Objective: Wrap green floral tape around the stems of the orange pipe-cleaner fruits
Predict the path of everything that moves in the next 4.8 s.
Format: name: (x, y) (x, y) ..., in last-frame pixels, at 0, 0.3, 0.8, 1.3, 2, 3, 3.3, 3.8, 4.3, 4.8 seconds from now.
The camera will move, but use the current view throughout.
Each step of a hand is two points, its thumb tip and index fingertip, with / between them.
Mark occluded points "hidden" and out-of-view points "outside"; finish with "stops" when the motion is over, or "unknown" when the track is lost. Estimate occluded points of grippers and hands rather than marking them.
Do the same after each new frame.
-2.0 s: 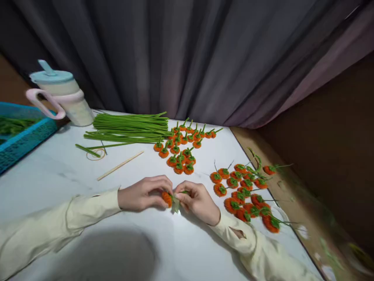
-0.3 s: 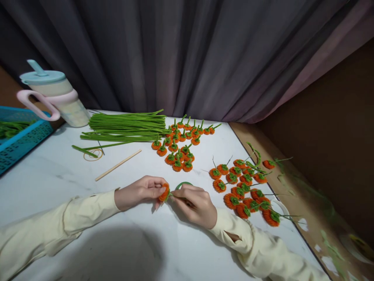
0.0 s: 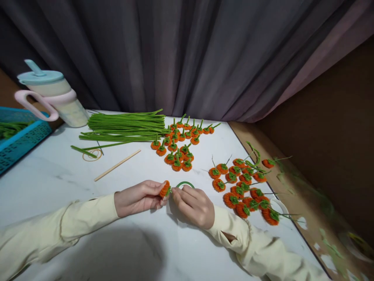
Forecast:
orange pipe-cleaner fruit with green stem: (165, 190) (165, 188) (162, 193) (159, 196) (156, 200) (164, 198) (161, 198) (157, 199) hidden hidden
left hand: (169, 190)/(166, 197) (165, 181)/(171, 175) (168, 203)/(164, 197) (168, 188)/(164, 192) (163, 203)/(159, 205) (163, 197)/(159, 204) (159, 197)/(156, 209) (161, 197)/(155, 205) (159, 196)/(158, 210) (158, 194)/(158, 205)
right hand: (176, 200)/(169, 198) (170, 191)/(173, 195) (168, 204)/(170, 201) (173, 205)/(165, 206) (164, 203)/(165, 203) (169, 200)/(164, 198) (171, 204)/(164, 200) (171, 204)/(164, 199) (170, 205)/(164, 201) (174, 203)/(164, 200)

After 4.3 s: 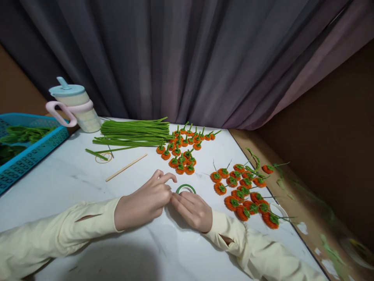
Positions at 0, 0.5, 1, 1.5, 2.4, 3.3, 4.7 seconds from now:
left hand: (165, 195)/(164, 208) (165, 193)/(164, 203) (164, 193)/(167, 202) (167, 202)/(156, 210) (168, 198)/(161, 208) (166, 194)/(162, 202) (168, 189)/(165, 199)
right hand: (176, 204)/(170, 199) (179, 202)/(170, 199) (180, 196)/(174, 189) (179, 204)/(172, 198) (176, 202)/(171, 200) (177, 201)/(170, 197) (180, 196)/(175, 195)

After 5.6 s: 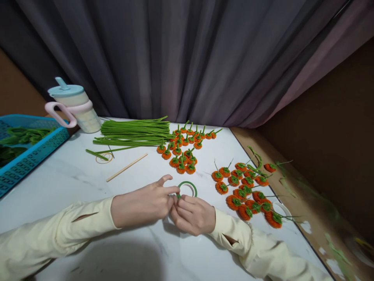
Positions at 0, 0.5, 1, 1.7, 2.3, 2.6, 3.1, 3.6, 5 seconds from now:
left hand: (171, 201)/(162, 207) (175, 200)/(169, 202) (172, 197)/(166, 201) (165, 199)/(165, 205) (170, 199)/(167, 205) (168, 198)/(164, 205) (166, 195)/(169, 204) (168, 195)/(166, 204) (170, 200)/(166, 206)
right hand: (173, 213)/(170, 210) (175, 208)/(172, 207) (179, 201)/(173, 199) (178, 200)/(174, 200) (180, 202)/(174, 202) (179, 201)/(174, 199) (179, 201)/(174, 199) (180, 200)/(174, 197) (178, 201)/(174, 201)

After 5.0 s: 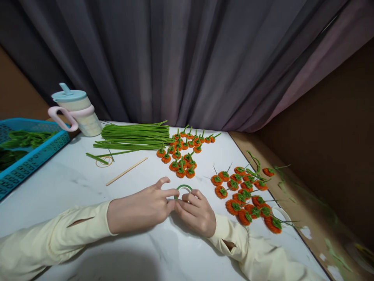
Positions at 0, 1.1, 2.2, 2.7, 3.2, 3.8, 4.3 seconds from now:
orange pipe-cleaner fruit with green stem: hidden hidden hidden hidden hidden (142, 219) (149, 206)
green floral tape roll: (185, 191) (184, 190) (184, 190) (179, 189) (184, 191) (178, 195) hidden
left hand: (169, 204)/(165, 210) (168, 195)/(166, 204) (167, 196)/(166, 205) (161, 200)/(165, 205) (162, 207)/(163, 215) (169, 225)/(161, 232) (175, 208)/(170, 213)
right hand: (177, 205)/(173, 206) (180, 203)/(173, 203) (178, 201)/(173, 200) (175, 199)/(172, 200) (183, 210)/(174, 211) (176, 222)/(171, 227) (172, 216)/(177, 213)

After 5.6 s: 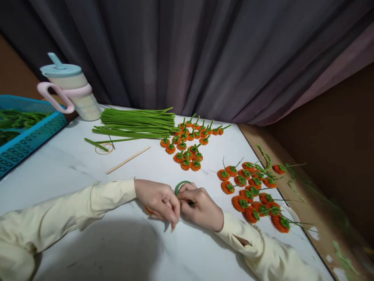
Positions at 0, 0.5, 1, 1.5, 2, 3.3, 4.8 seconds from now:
orange pipe-cleaner fruit with green stem: (149, 211) (161, 193) (175, 198) (176, 201) (176, 208) (176, 208) (207, 170)
left hand: (178, 219)/(172, 227) (178, 174)/(175, 184) (195, 181)/(185, 182) (192, 191)/(186, 196) (190, 194)/(180, 199) (196, 197)/(170, 193) (219, 159)/(205, 159)
right hand: (182, 202)/(179, 212) (174, 206)/(175, 189) (176, 202)/(175, 192) (177, 204)/(174, 204) (176, 206)/(173, 205) (173, 211)/(172, 206) unknown

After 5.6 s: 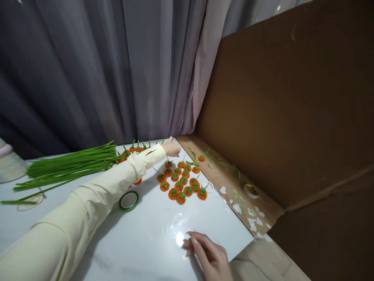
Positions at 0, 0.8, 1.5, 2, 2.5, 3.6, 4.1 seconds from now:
orange pipe-cleaner fruit with green stem: (169, 165) (174, 173) (119, 229) (111, 231) (111, 233) (103, 241) (109, 234)
left hand: (180, 157)/(179, 153) (179, 162)/(174, 165) (124, 220)/(121, 232) (121, 223)/(116, 232) (121, 224)/(114, 232) (117, 228)/(109, 226) (119, 226)/(110, 224)
right hand: (195, 240)/(186, 238) (194, 240)/(186, 238) (189, 203)/(190, 200) (179, 195)/(180, 194) (173, 197)/(171, 196) (204, 185)/(208, 182) (188, 164)/(194, 166)

